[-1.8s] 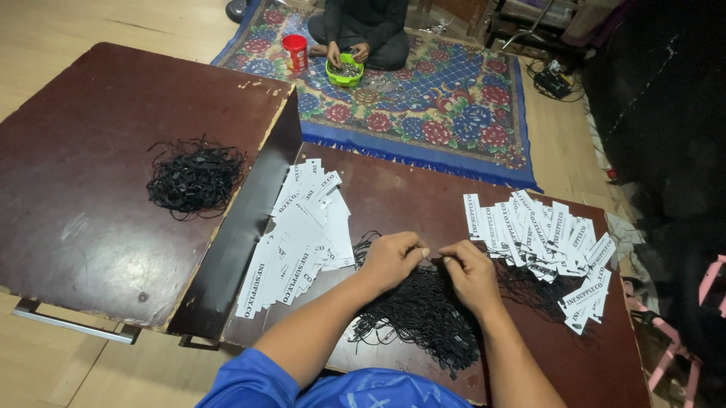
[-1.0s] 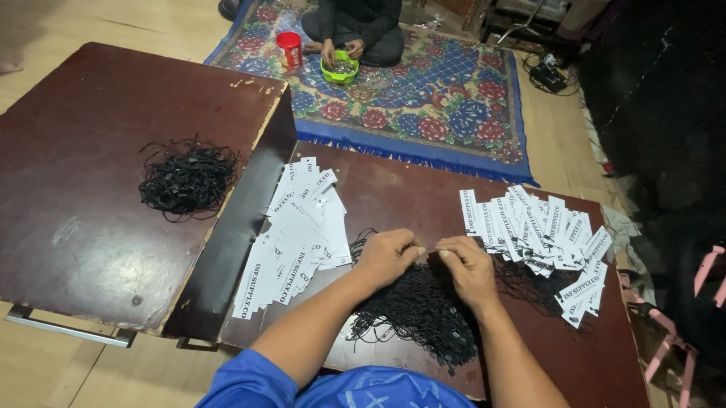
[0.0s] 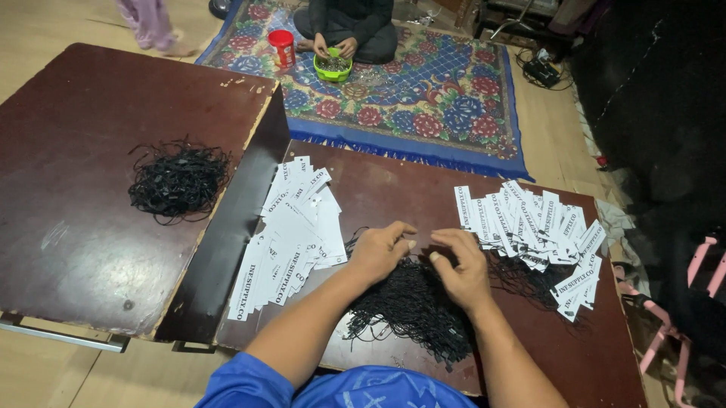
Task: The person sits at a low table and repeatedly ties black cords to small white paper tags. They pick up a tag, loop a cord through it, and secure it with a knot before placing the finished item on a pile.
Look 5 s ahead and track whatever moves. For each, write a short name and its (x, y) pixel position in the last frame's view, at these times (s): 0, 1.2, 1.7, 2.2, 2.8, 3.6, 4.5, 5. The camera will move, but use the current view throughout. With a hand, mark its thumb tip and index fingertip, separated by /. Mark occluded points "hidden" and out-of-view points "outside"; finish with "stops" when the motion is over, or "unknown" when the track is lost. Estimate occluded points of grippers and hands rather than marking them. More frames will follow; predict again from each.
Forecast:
thin black cord: (422, 238) (421, 253) stops
left hand: (409, 242)/(414, 232) (420, 251)/(415, 256) (417, 250)/(413, 258) (416, 250)/(413, 255) (323, 205)/(307, 201) (339, 217)/(320, 205) (312, 208)/(309, 205) (310, 196)/(311, 195)
right hand: (434, 253)/(432, 241) (422, 256)/(423, 260) (418, 257)/(421, 260) (422, 255)/(424, 258) stops

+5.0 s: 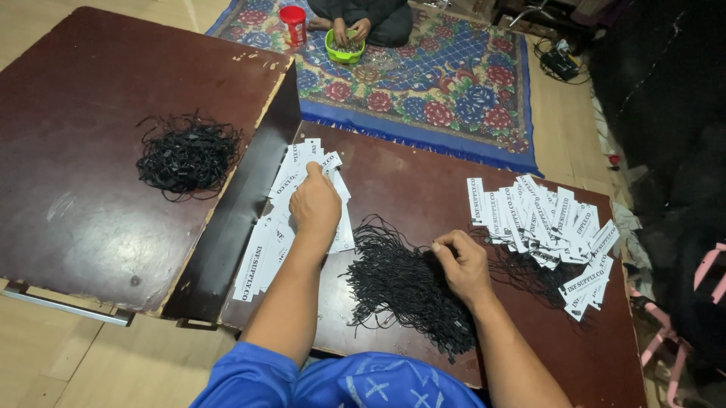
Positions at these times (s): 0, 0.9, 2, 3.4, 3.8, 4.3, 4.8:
white printed paper tag: (316, 178) (385, 211) (422, 243) (422, 261) (419, 266) stops
left hand: (321, 180)/(321, 179) (382, 201)/(376, 190) (423, 238)/(429, 238) (439, 252)/(442, 235) (430, 242)/(435, 242) (426, 241)/(428, 245) (427, 237)/(425, 246)

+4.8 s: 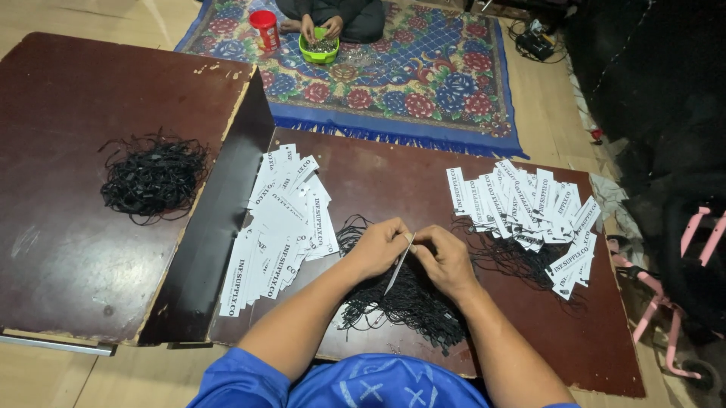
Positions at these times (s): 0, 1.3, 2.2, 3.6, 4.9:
thin black cord: (411, 241) (407, 236) (413, 250) (412, 240) (430, 239)
white printed paper tag: (399, 265) (415, 218) (409, 219) (421, 209) (431, 201)
left hand: (408, 234)/(408, 243) (395, 219)/(399, 220) (411, 245)/(419, 233) (401, 226)/(403, 229) (395, 230)/(394, 229)
right hand: (412, 244)/(413, 241) (424, 235)/(426, 235) (419, 239)/(421, 239) (431, 231)/(431, 232) (438, 226)/(436, 225)

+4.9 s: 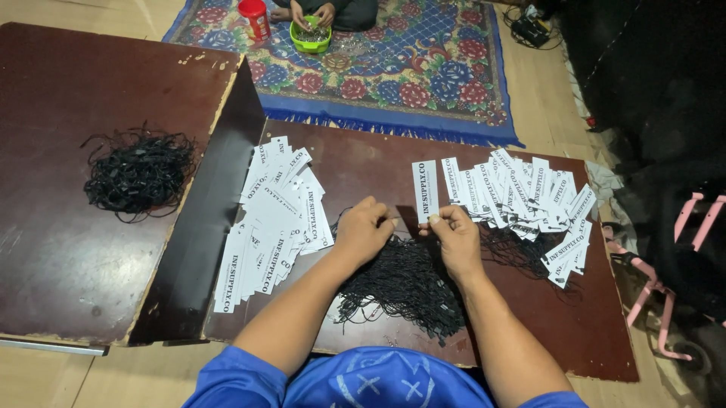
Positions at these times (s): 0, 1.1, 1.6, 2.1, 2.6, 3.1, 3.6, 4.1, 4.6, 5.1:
thin black cord: (425, 230) (460, 221) (508, 224) hidden hidden hidden hidden hidden hidden hidden
white printed paper tag: (425, 192) (477, 176) (537, 171) (553, 199) (538, 190) stops
thin black cord: hidden hidden hidden hidden hidden hidden hidden (418, 239) (413, 233) (409, 221)
left hand: (389, 222)/(388, 221) (406, 245)/(407, 245) (402, 231)/(407, 228) (395, 227)/(398, 223) (395, 226)/(398, 222) (393, 223)/(397, 218) (369, 207)/(375, 201) (378, 213)/(384, 207) (409, 240)/(416, 218) (388, 219)/(386, 221)
right hand: (433, 217)/(431, 216) (472, 207)/(472, 206) (527, 204)/(526, 205) (550, 219)/(546, 208) (539, 219)/(534, 220) (472, 212)/(472, 208) (432, 238)/(436, 237) (423, 244)/(432, 241) (419, 231)/(420, 230) (432, 226)/(429, 220)

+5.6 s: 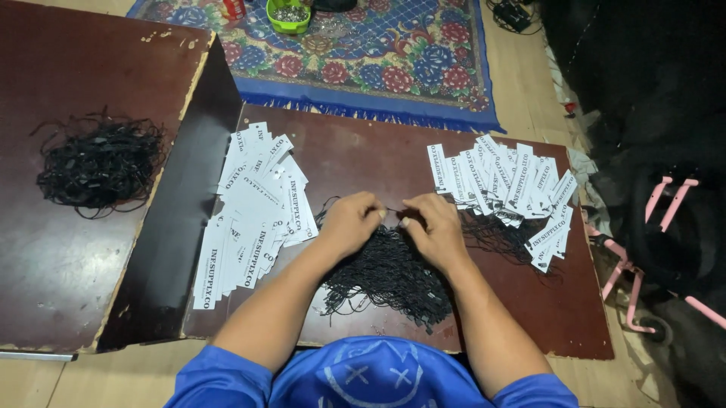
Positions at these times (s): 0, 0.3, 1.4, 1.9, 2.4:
left hand: (381, 212)/(382, 212) (395, 223)/(395, 223) (370, 202)/(378, 197) (388, 218)/(400, 202) (387, 217)/(396, 207)
right hand: (406, 219)/(403, 207) (395, 224)/(393, 226) (411, 211)/(409, 203) (392, 226)/(393, 218) (396, 222)/(397, 225)

